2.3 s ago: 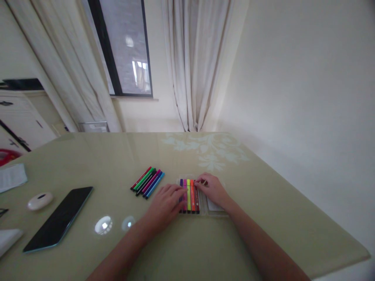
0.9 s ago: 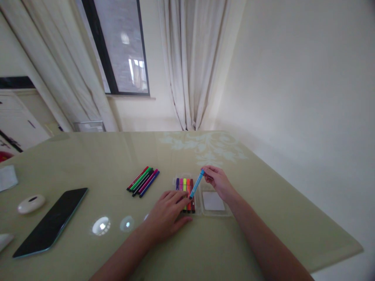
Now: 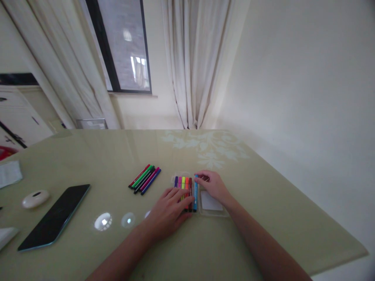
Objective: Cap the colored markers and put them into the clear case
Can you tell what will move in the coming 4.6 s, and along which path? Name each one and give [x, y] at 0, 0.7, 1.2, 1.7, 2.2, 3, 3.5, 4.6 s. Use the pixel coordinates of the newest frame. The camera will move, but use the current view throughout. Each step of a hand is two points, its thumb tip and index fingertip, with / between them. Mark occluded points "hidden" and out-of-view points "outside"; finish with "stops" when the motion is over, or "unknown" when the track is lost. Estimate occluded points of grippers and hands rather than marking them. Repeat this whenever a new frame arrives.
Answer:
dark blue marker: [151, 182] [151, 182] [151, 182] [151, 182] [151, 182] [159, 173] [182, 187] [197, 192]
left hand: [189, 213]/[195, 200] [189, 213]/[197, 201] [190, 213]/[198, 201] [189, 212]/[197, 202] [192, 214]/[197, 202] [157, 178]/[155, 180] [181, 191]/[178, 191] [188, 216]/[188, 195]

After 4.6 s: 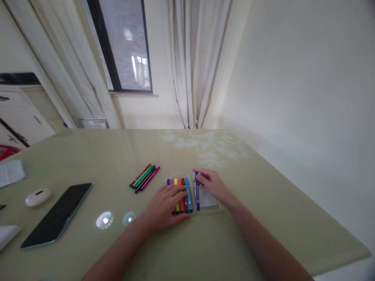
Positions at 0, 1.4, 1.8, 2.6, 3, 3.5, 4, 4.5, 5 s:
magenta marker: [151, 179] [153, 176] [175, 175] [187, 186] [204, 188] [196, 194] stops
black marker: [146, 180] [146, 180] [146, 180] [146, 180] [146, 180] [146, 180] [146, 180] [155, 176] [181, 188]
left hand: [188, 216]/[189, 194] [151, 179]/[149, 180] [170, 181]/[168, 182] [184, 196]/[188, 191] [192, 215]/[199, 197] [187, 212]/[199, 200] [189, 206]/[193, 193] [151, 179]/[149, 181] [182, 191]/[181, 190]
right hand: [196, 176]/[191, 171] [194, 179]/[191, 178] [192, 178]/[189, 178] [197, 172]/[193, 170] [202, 170]/[199, 169] [196, 182]/[192, 178] [195, 183]/[192, 181] [196, 179]/[193, 180] [190, 179]/[188, 179]

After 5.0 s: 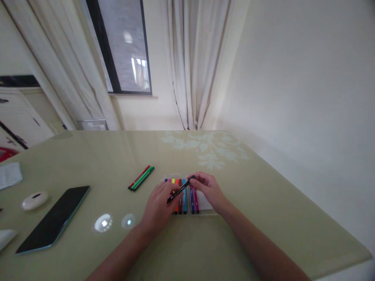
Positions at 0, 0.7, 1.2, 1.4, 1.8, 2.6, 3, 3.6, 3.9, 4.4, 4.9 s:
black marker: [179, 190] [201, 193] [196, 195] [196, 196] [191, 193] stops
dark green marker: [144, 180] [144, 180] [144, 180] [144, 180] [144, 180] [176, 181] [182, 192] [199, 194] [199, 195] [199, 196] [196, 194]
clear plastic marker case: [189, 197] [189, 197] [189, 197] [189, 197] [189, 197] [189, 197] [189, 197] [183, 195] stops
left hand: [181, 193]/[180, 192] [190, 214]/[196, 202] [194, 224]/[200, 202] [197, 226]/[201, 203] [173, 189]/[173, 186] [172, 184]/[169, 185] [184, 197]/[181, 195] [187, 213]/[193, 196] [192, 219]/[200, 201] [189, 212]/[200, 198] [188, 217]/[204, 208]
right hand: [189, 180]/[187, 180] [198, 176]/[196, 174] [197, 182]/[194, 178] [196, 183]/[193, 181] [196, 182]/[193, 180] [191, 179]/[189, 179] [191, 180]/[192, 174] [198, 175]/[197, 175] [195, 182]/[192, 180] [194, 183]/[193, 181] [195, 182]/[193, 184]

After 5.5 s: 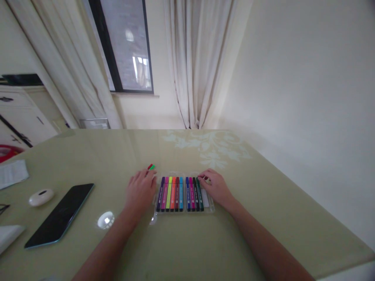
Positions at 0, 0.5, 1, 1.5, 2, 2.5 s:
bright green marker: [152, 169] [157, 171] [186, 188] [205, 189] [201, 194] [201, 194]
left hand: [155, 177]/[156, 174] [153, 176]/[151, 179] [185, 194]/[183, 192] [192, 212]/[198, 196] [196, 219]/[203, 200] [199, 220]/[204, 201]
right hand: [200, 178]/[198, 179] [198, 176]/[197, 179] [194, 177]/[191, 175] [204, 173]/[202, 172] [199, 181]/[197, 178] [199, 182]/[199, 182]

